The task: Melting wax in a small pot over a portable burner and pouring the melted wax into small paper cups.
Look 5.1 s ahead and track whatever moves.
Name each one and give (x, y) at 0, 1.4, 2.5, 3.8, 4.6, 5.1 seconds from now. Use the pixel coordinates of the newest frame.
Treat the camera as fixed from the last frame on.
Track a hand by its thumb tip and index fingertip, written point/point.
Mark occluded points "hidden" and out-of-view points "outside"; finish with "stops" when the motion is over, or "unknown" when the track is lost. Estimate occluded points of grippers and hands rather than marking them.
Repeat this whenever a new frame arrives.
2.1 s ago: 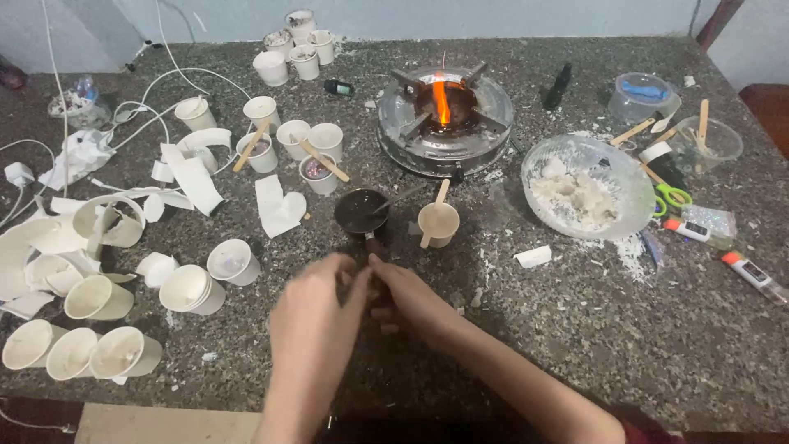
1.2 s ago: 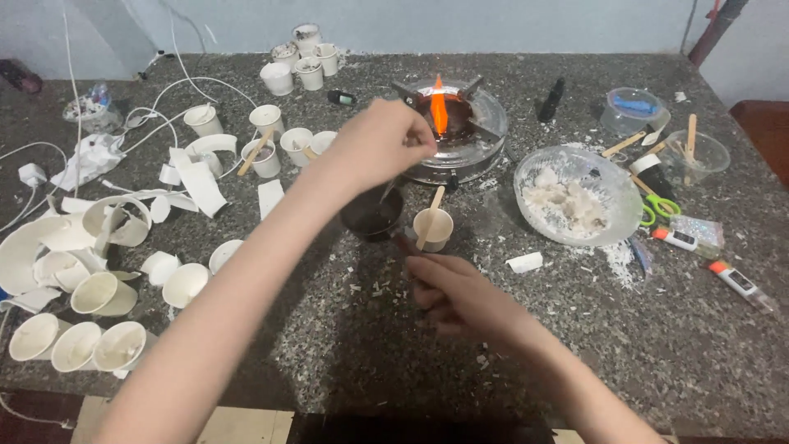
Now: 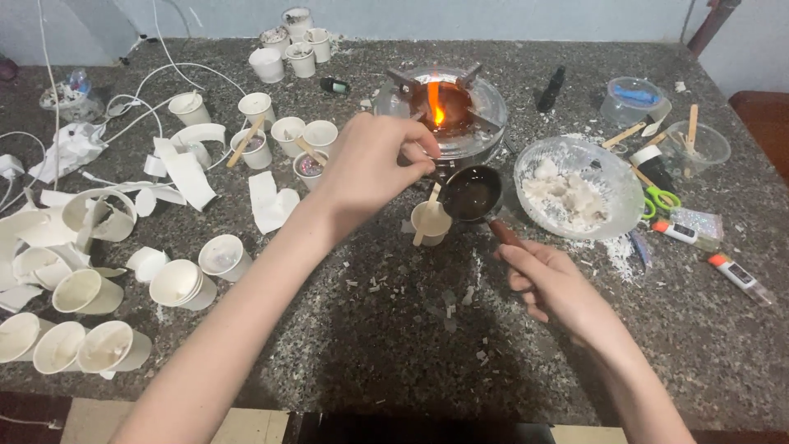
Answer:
small black pot with wooden handle: (473, 195) (466, 193) (458, 186) (481, 194) (502, 200) (510, 197)
metal spoon: (441, 173) (431, 190) (422, 181) (453, 196) (466, 254) (466, 254)
left hand: (426, 171)/(437, 163) (410, 187)/(420, 191) (412, 174)/(421, 190) (438, 187)/(451, 184) (388, 190)/(398, 157) (400, 259)/(382, 212)
right hand: (505, 249)/(494, 262) (493, 264)/(495, 269) (488, 265)/(498, 273) (506, 256)/(494, 276) (544, 261)/(524, 280) (555, 268)/(535, 286)

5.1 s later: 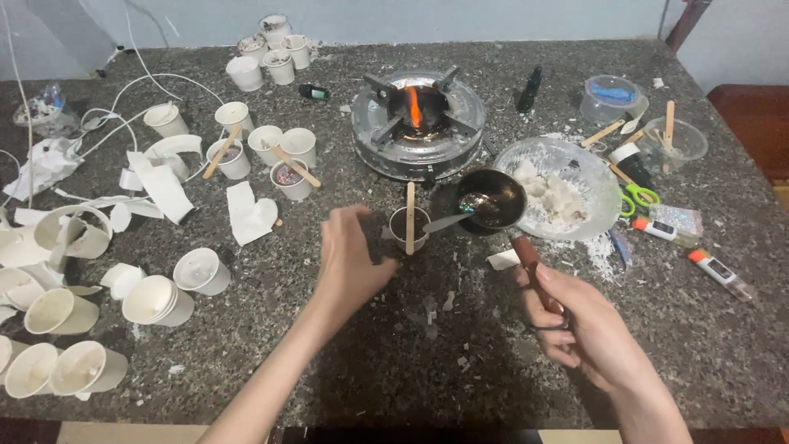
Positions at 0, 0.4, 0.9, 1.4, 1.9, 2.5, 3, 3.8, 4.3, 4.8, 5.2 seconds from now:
small black pot with wooden handle: (491, 201) (469, 236) (478, 245) (480, 242) (448, 251) (373, 165) (336, 171) (331, 173) (321, 175) (313, 174) (331, 170)
paper cup with wooden stick across it: (409, 228) (409, 228) (409, 228) (409, 228) (409, 228) (409, 228) (414, 229) (400, 234) (389, 234) (376, 230) (365, 225)
left hand: (384, 266)/(365, 219) (347, 267)/(352, 233) (394, 245)/(392, 195) (373, 264)/(359, 239) (472, 334)/(485, 318) (369, 240)/(400, 268) (315, 233)/(361, 277) (316, 240)/(353, 282) (308, 241)/(343, 284) (300, 243)/(337, 286) (319, 236)/(350, 276)
right hand: (537, 271)/(518, 290) (522, 284)/(495, 304) (532, 294)/(509, 313) (535, 296)/(508, 315) (493, 320)/(467, 367) (457, 268)/(452, 259) (424, 260)/(440, 245) (407, 259)/(421, 237) (398, 260)/(410, 236) (383, 256)/(395, 235) (373, 247)/(379, 240)

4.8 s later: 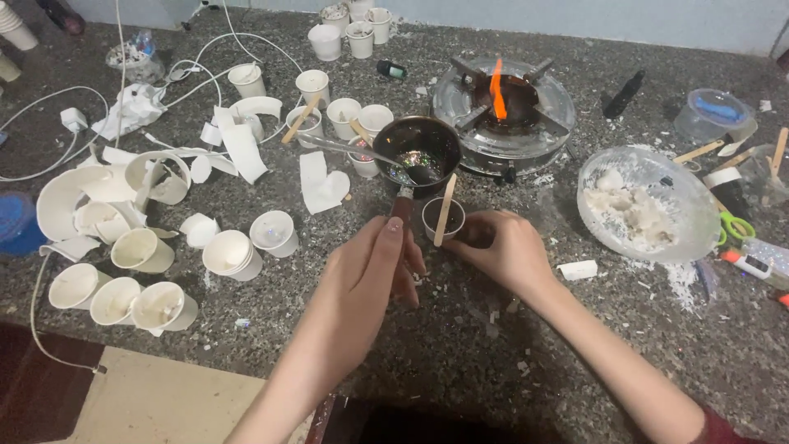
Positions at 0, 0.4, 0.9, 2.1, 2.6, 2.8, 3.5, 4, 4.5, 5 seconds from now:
small black pot with wooden handle: (417, 155) (436, 153) (430, 144) (453, 147) (503, 134) (524, 99) (504, 107) (515, 103) stops
paper cup with wooden stick across it: (443, 220) (433, 213) (396, 195) stops
small clear bag of glitter: (769, 255) (769, 255) (769, 255) (769, 255) (769, 255) (769, 255) (769, 255) (767, 264) outside (545, 169)
left hand: (394, 223)/(422, 272) (413, 219)/(435, 264) (402, 210)/(427, 261) (427, 203)/(449, 251) (497, 174)/(492, 217) (519, 128)/(522, 169) (521, 123)/(519, 159) (536, 143)/(513, 175) (541, 145)/(492, 143) (416, 182)/(434, 210)
right hand: (444, 246)/(457, 227) (436, 236)/(441, 230) (416, 226)/(426, 234) (412, 207)/(418, 232) (495, 306)/(487, 299) (531, 336)/(520, 324) (591, 345)/(576, 336) (781, 262)/(775, 269) outside (546, 176)/(542, 171)

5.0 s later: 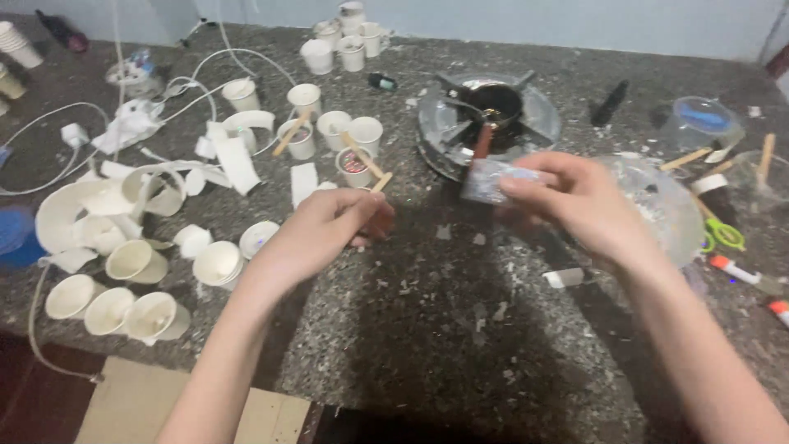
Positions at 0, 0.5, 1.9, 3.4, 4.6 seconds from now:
small black pot with wooden handle: (494, 110) (494, 110) (494, 110) (494, 110) (462, 117)
small clear bag of glitter: (496, 181) (351, 178) (337, 193) (354, 195) (734, 247)
left hand: (377, 198)/(398, 224) (355, 177)/(352, 175) (334, 197)/(348, 165) (350, 210)/(353, 163) (462, 146)/(463, 182)
right hand: (501, 187)/(499, 182) (365, 190)/(355, 179) (348, 190)/(345, 196) (359, 201)/(364, 201) (772, 228)/(773, 224)

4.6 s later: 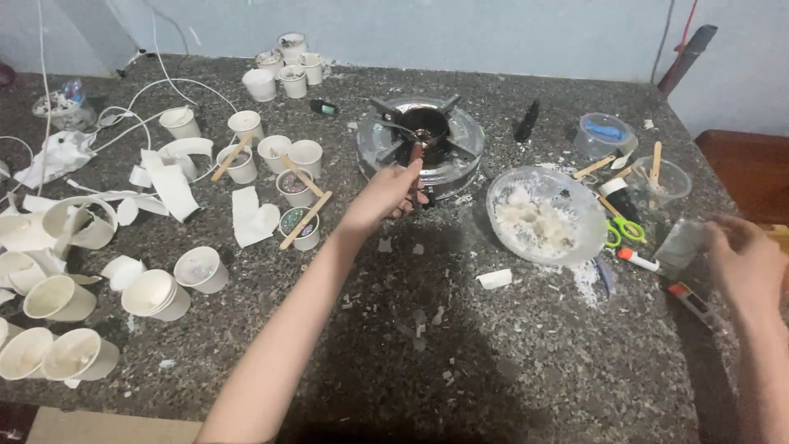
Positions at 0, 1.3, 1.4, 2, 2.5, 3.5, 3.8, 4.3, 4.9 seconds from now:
small black pot with wooden handle: (422, 131) (489, 169) (494, 164) (514, 147) (505, 121) (501, 124) (490, 129) (503, 148) (505, 155)
metal spoon: (397, 127) (544, 165) (596, 155) (594, 213) (581, 223) (588, 238) (594, 231) (563, 150) (572, 203)
left hand: (421, 159)/(426, 193) (466, 231)/(462, 260) (475, 223)/(474, 252) (497, 215)/(505, 221) (493, 191)/(491, 210) (495, 199)/(502, 211) (483, 199)/(490, 216) (492, 214)/(483, 241) (495, 215)/(493, 241)
right hand: (712, 224)/(713, 220) (550, 152)/(557, 147) (618, 139)/(620, 136) (644, 212)/(633, 208) (623, 226)/(615, 218) (610, 218)/(597, 232) (619, 220)/(606, 223) (609, 132)/(593, 136) (595, 193)/(586, 195)

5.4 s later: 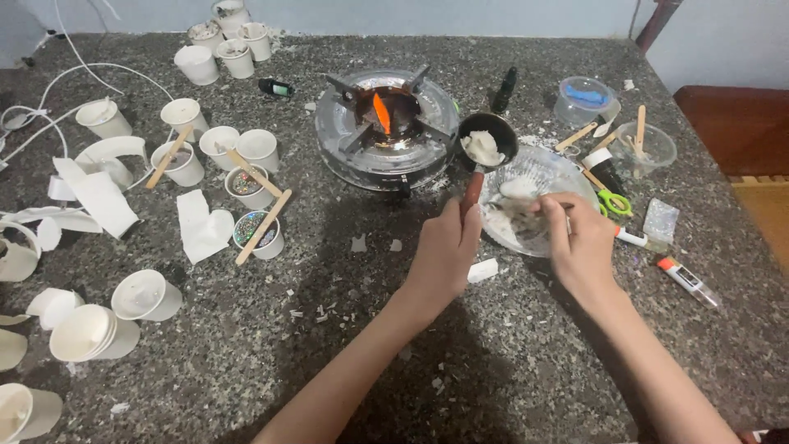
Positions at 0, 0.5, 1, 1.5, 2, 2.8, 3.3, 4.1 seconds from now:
small black pot with wooden handle: (486, 143) (496, 151) (493, 152) (499, 158) (503, 163) (510, 175) stops
metal spoon: (530, 202) (525, 220) (528, 215) (521, 216) (553, 222) (562, 228) (556, 172) (562, 227)
left hand: (472, 213)/(473, 228) (474, 216)/(480, 234) (476, 216)/(480, 236) (479, 218)/(482, 240) (487, 226)/(483, 252) (491, 235)/(489, 260) (491, 231)/(494, 255) (489, 234)/(494, 253)
right hand: (550, 199)/(536, 210) (545, 225)/(537, 231) (553, 220)/(542, 222) (557, 212)/(539, 221) (582, 221)/(568, 221) (600, 218)/(581, 229) (600, 165)/(577, 166) (598, 226)/(585, 230)

